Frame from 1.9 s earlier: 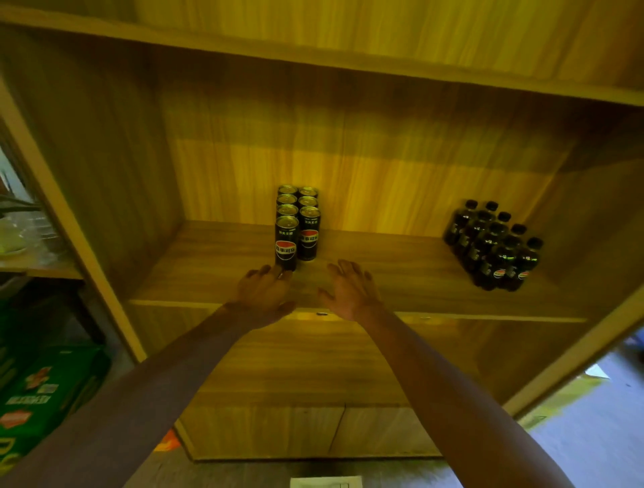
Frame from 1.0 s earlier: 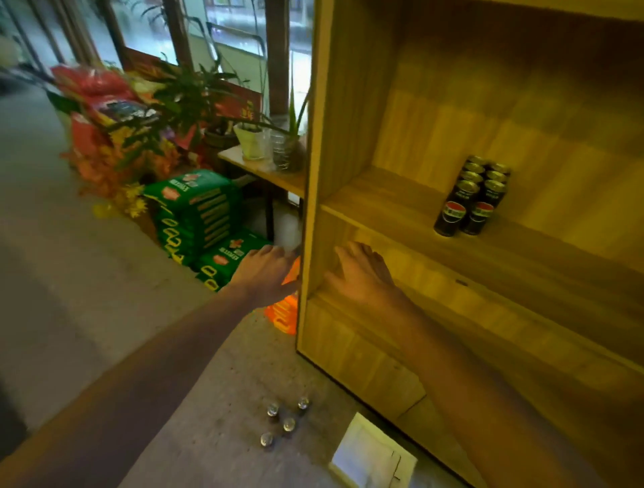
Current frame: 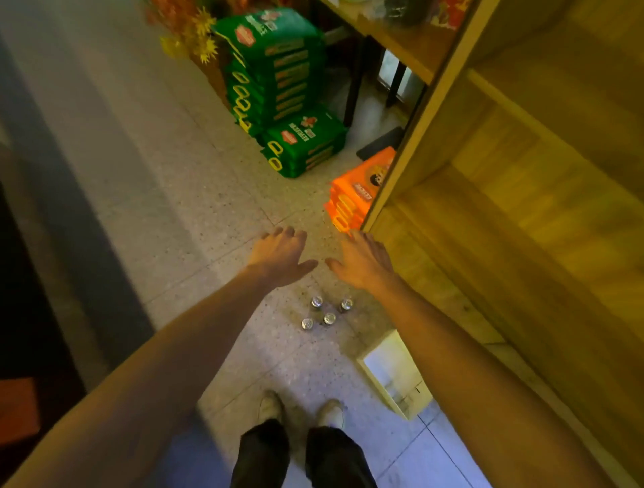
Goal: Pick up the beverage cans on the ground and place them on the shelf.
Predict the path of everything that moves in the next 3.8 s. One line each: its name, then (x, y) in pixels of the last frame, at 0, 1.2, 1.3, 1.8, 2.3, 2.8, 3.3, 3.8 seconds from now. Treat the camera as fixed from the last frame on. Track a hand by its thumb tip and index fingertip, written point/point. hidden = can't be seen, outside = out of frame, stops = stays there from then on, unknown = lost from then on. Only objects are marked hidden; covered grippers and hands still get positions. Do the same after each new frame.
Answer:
black Pepsi can: (307, 325) (307, 325) (307, 325) (310, 329) (332, 310) (503, 272) outside outside
black Pepsi can: (328, 320) (328, 320) (328, 320) (328, 320) (353, 313) (498, 295) outside outside
left hand: (318, 261)/(299, 239) (313, 334)/(303, 320) (312, 335)/(302, 321) (315, 333)/(311, 322) (336, 321)/(333, 304) (480, 303)/(491, 263) outside outside
right hand: (328, 258)/(341, 232) (328, 332)/(337, 319) (325, 332)/(334, 319) (322, 328)/(329, 317) (340, 324)/(353, 310) (480, 311)/(502, 297) outside outside

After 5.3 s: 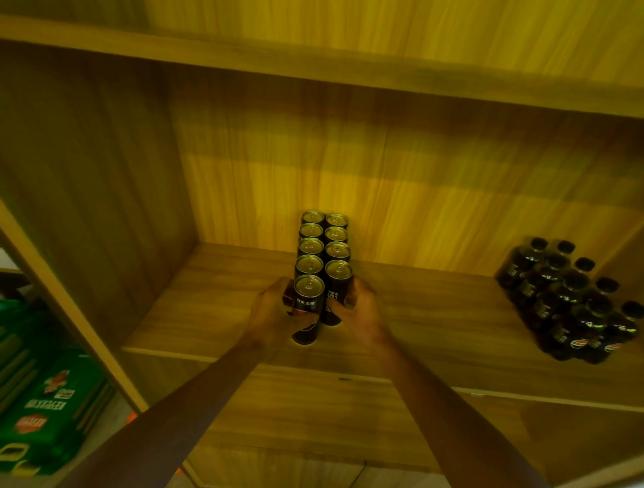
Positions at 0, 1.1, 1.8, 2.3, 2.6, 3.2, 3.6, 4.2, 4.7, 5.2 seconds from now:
black Pepsi can: (307, 307) (309, 292) stops
black Pepsi can: (337, 290) (337, 275) stops
black Pepsi can: outside outside outside outside outside outside outside outside outside (233, 417)
black Pepsi can: outside outside outside outside outside outside outside outside outside (279, 430)
left hand: (316, 321)/(302, 288) (313, 391)/(303, 340) outside/(107, 461) outside outside outside outside outside outside (246, 446)/(231, 405)
right hand: (326, 302)/(338, 280) (356, 376)/(373, 339) (172, 486)/(174, 420) outside outside outside outside outside outside (262, 459)/(269, 417)

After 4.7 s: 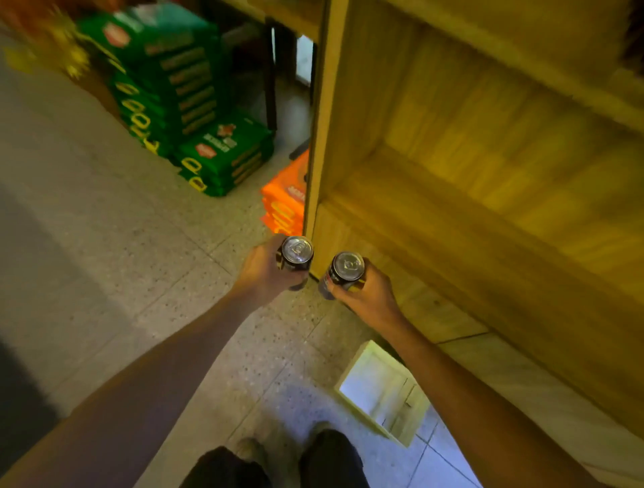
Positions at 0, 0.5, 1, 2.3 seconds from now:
black Pepsi can: (296, 261) outside outside outside
black Pepsi can: (342, 275) outside outside outside
left hand: (306, 277)/(297, 247) outside outside outside
right hand: (327, 285)/(340, 265) outside outside outside

